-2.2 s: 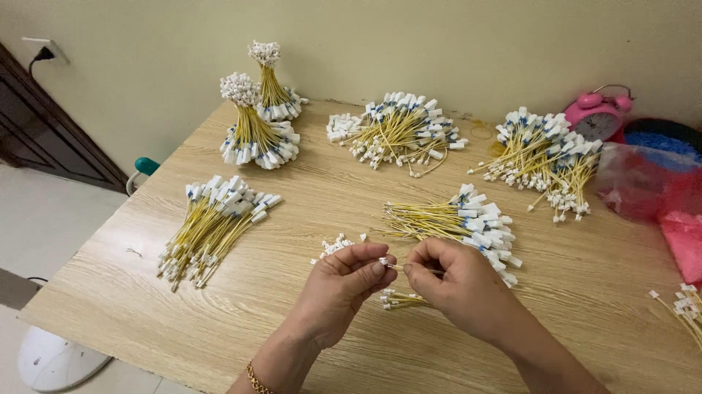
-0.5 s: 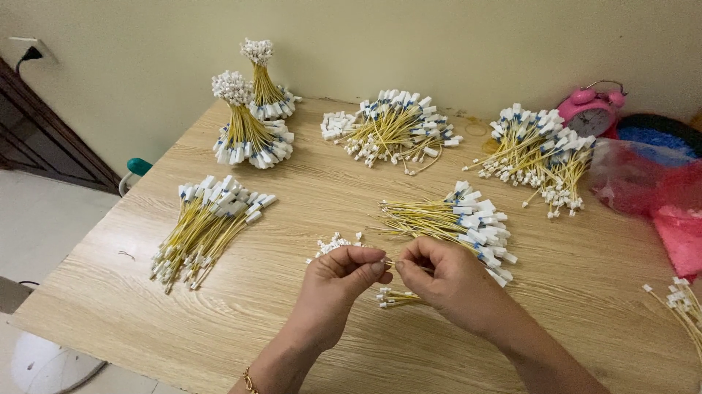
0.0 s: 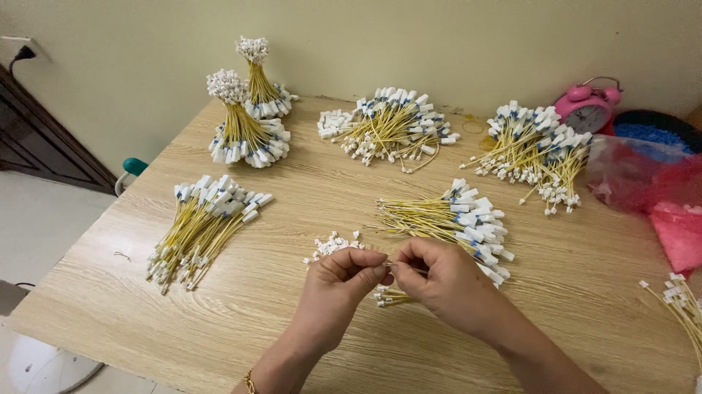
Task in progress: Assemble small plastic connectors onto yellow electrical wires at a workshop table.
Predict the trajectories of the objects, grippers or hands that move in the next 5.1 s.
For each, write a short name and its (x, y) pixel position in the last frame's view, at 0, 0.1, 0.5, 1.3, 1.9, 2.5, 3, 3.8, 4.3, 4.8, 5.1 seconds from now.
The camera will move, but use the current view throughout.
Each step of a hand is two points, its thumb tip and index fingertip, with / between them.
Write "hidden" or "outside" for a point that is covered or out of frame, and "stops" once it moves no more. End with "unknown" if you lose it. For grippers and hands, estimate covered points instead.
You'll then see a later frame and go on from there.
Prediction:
small bunch of yellow wires with connectors: (404, 298) (404, 298) (404, 298) (448, 296) (443, 321) (422, 325) stops
yellow wire with white plug: (418, 269) (418, 270) (433, 288) hidden hidden hidden hidden hidden hidden hidden hidden
yellow wire with white plug: hidden hidden hidden hidden (448, 228) (429, 250) (412, 258) (409, 257) (406, 260) (419, 264) (424, 263)
left hand: (380, 269)/(383, 264) (380, 269)/(382, 264) (386, 283)/(389, 274) (405, 307)/(408, 280) (389, 323)/(398, 317) (413, 259)/(418, 258) (390, 261)/(392, 262) (379, 262)/(385, 255) (380, 261)/(386, 262) (381, 260)/(383, 269) (353, 254)/(357, 252)
right hand: (397, 268)/(400, 274) (395, 268)/(398, 274) (456, 240)/(457, 237) (458, 265)/(471, 260) (480, 238)/(481, 235) (456, 255)/(449, 247) (400, 271)/(403, 247) (412, 261)/(414, 261) (409, 263)/(408, 267) (404, 267)/(403, 267) (407, 268)/(407, 271)

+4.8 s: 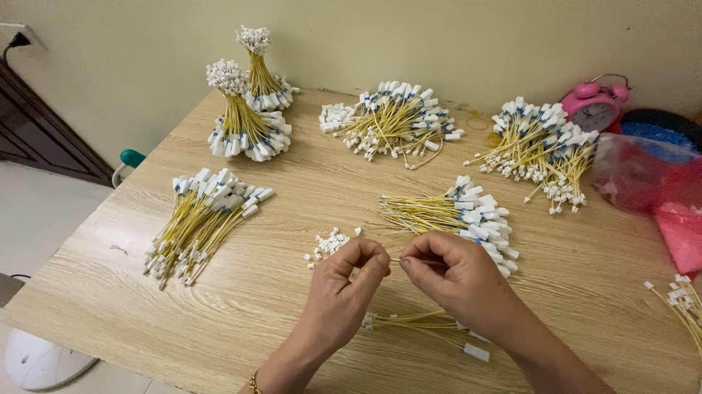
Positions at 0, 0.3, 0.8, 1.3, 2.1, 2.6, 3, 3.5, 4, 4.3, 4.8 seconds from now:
yellow wire with white plug: (422, 262) (427, 261) (428, 268) (424, 270) (429, 272) (429, 274) (427, 276) (415, 279) hidden hidden hidden
small white connector: hidden hidden hidden (375, 267) (387, 270) (389, 271) (391, 273) (391, 277) hidden hidden hidden
left hand: (383, 258)/(385, 266) (355, 250)/(359, 249) (353, 275)/(349, 273) (371, 267)/(371, 262) (386, 278)/(386, 267) (386, 279)/(388, 268) (388, 279)/(390, 269) (385, 284)/(388, 274) (386, 291)/(389, 267) (399, 290)/(400, 271) (406, 264)/(407, 245)
right hand: (407, 264)/(406, 265) (410, 265)/(410, 268) (409, 269)/(411, 273) (409, 271)/(410, 276) (410, 273)/(413, 279) (409, 274)/(413, 280) (406, 279)/(411, 276) (412, 269)/(413, 270) (485, 259)/(490, 253) (461, 254)/(470, 245) (447, 261)/(462, 250)

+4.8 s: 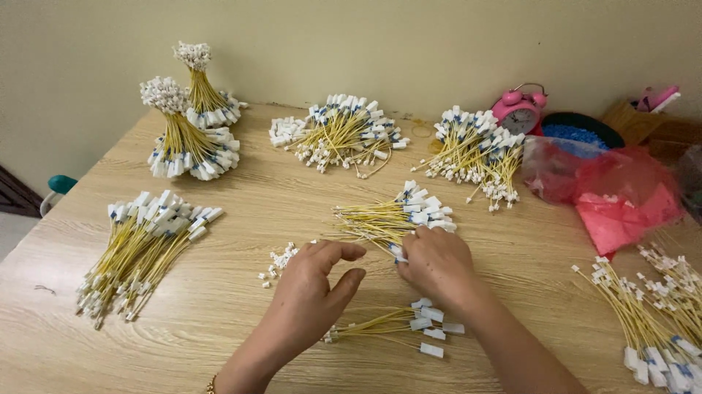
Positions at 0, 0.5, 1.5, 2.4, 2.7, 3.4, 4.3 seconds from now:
yellow wire with white plug: (367, 238) (392, 259) (374, 246) (374, 246) (374, 250) (375, 264) (363, 268)
left hand: (359, 274)/(359, 255) (397, 261)/(397, 251) (352, 251)/(361, 247) (352, 250)/(357, 254) (354, 252)/(358, 249) (314, 260)/(316, 256) (339, 272)/(339, 267)
right hand: (402, 266)/(415, 255) (415, 270)/(417, 255) (382, 249)/(382, 253) (376, 251)/(376, 253) (378, 253)/(375, 256) (369, 266)/(371, 272) (367, 271)/(368, 277)

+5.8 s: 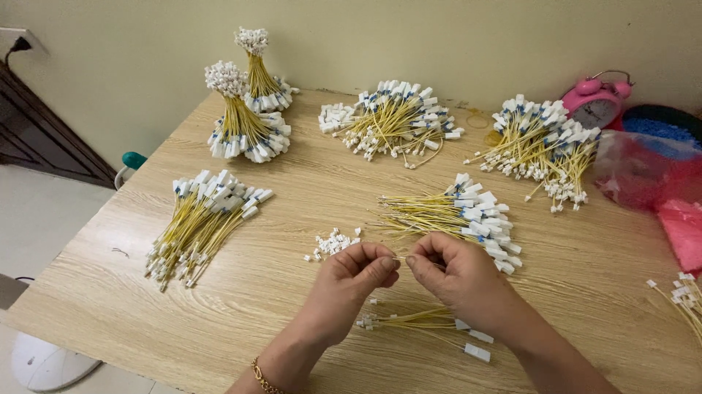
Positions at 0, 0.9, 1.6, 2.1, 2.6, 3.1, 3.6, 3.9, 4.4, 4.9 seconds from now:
yellow wire with white plug: (415, 258) (431, 265) (431, 266) (430, 270) (430, 303) stops
small white connector: (396, 260) (396, 260) (400, 263) (399, 269) (382, 308) stops
left hand: (387, 261)/(393, 260) (385, 261)/(391, 256) (390, 265)/(395, 261) (392, 270)/(396, 268) (388, 289)/(384, 275) (417, 242)/(415, 229) (432, 234)/(427, 205) (418, 238)/(419, 242) stops
right hand: (412, 260)/(412, 266) (411, 265)/(415, 269) (411, 265)/(413, 271) (405, 270)/(411, 275) (481, 247)/(482, 243) (449, 252)/(464, 243) (461, 242)/(466, 226) (464, 243)/(466, 225) (425, 244)/(427, 233) (434, 242)/(429, 241)

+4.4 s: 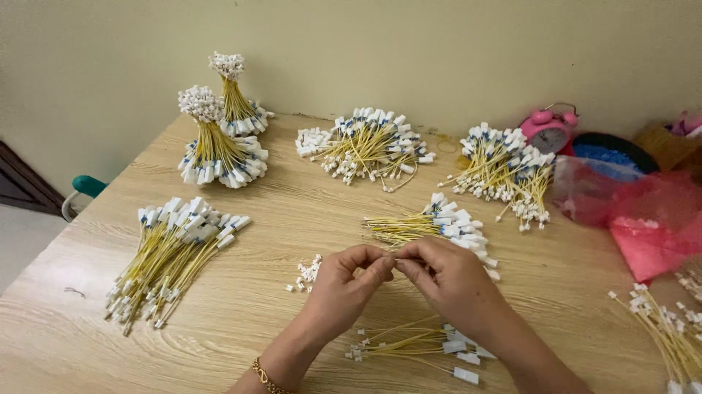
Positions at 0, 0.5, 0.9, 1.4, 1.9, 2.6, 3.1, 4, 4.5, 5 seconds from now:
yellow wire with white plug: (397, 258) (402, 261) (401, 267) (403, 262) (406, 277) (407, 274) (414, 278) (421, 281) (418, 281) (415, 282)
left hand: (389, 261)/(395, 263) (388, 265)/(393, 263) (388, 269)/(388, 268) (352, 267)/(353, 247) (287, 293)/(284, 289) (373, 269)/(380, 265) (375, 274)/(384, 269) (378, 277)/(385, 271) stops
right hand: (400, 269)/(401, 258) (408, 266)/(403, 265) (407, 272)/(402, 273) (409, 271)/(408, 273) (399, 281)/(400, 284) (406, 278)/(409, 284) (406, 279)/(408, 285) (403, 284)/(408, 289) (399, 283)/(403, 288) (395, 280)/(396, 286)

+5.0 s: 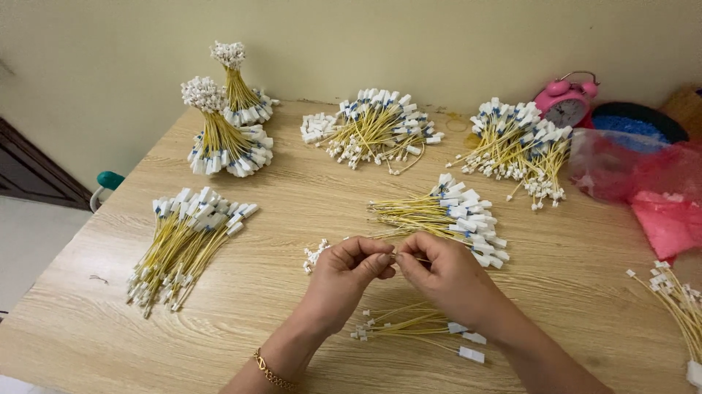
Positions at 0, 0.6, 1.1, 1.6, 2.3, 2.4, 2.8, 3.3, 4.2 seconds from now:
yellow wire with white plug: (420, 259) (422, 256) (397, 248) (398, 251) (415, 255) (415, 256) (425, 250) (421, 252) (422, 262)
left hand: (384, 257)/(389, 252) (385, 257)/(389, 252) (373, 243)/(382, 242) (379, 249)/(383, 244) (380, 249)/(385, 246) (380, 249)/(385, 244) (374, 248)/(380, 244) (381, 250)/(389, 244) (387, 260)/(394, 256)
right hand: (399, 258)/(401, 264) (402, 257)/(403, 261) (397, 254)/(401, 244) (400, 258)/(407, 249) (400, 256)/(408, 252) (399, 256)/(409, 251) (409, 256)/(414, 253) (407, 260)/(416, 254) (405, 266)/(411, 260)

